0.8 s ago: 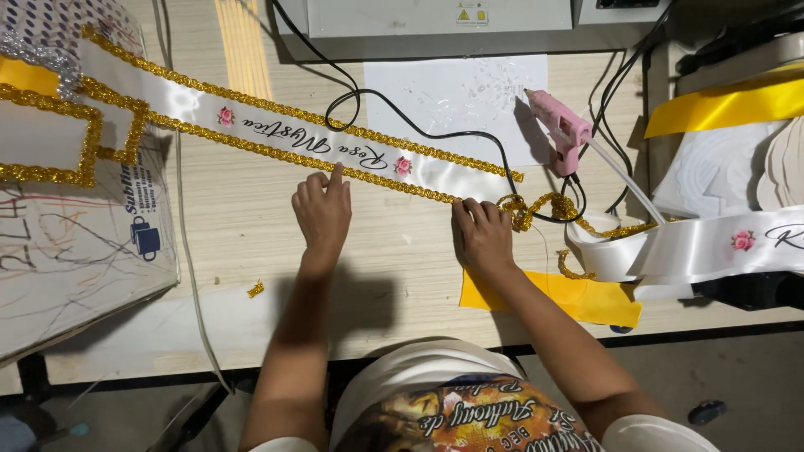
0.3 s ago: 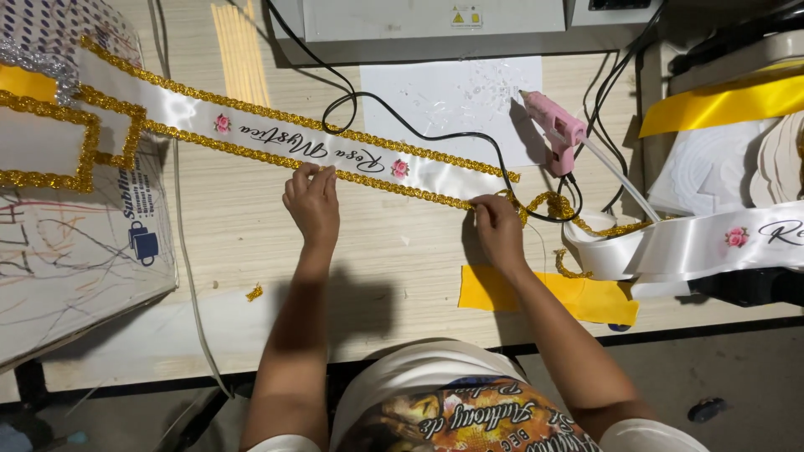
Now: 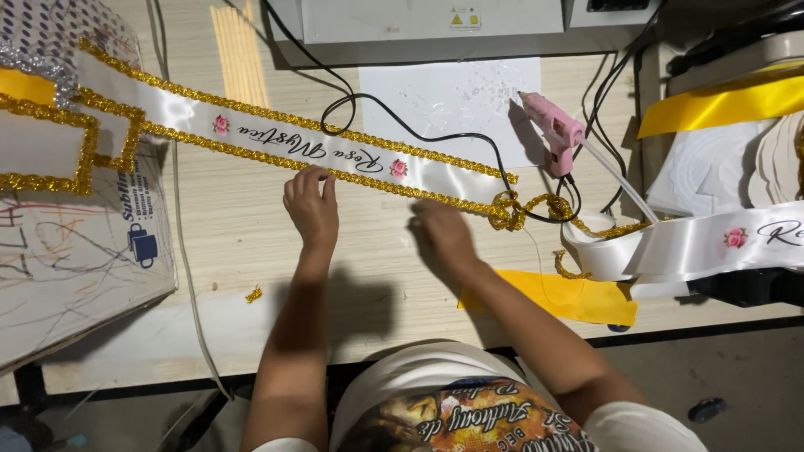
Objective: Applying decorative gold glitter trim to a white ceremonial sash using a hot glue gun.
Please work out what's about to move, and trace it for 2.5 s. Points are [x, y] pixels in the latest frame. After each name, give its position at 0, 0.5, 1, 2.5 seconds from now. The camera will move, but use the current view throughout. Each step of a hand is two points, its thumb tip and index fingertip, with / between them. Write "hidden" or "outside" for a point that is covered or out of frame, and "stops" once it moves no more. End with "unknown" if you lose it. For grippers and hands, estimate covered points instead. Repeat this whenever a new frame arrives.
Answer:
white sash with gold glitter trim: [297, 143] [297, 143] [297, 143] [294, 115]
left hand: [333, 179]/[325, 173] [333, 177]/[324, 171] [332, 176]/[322, 170] [124, 38]/[129, 43]
right hand: [415, 219]/[419, 220] [422, 222]/[421, 201] [455, 220]/[459, 204] [439, 217]/[441, 200]

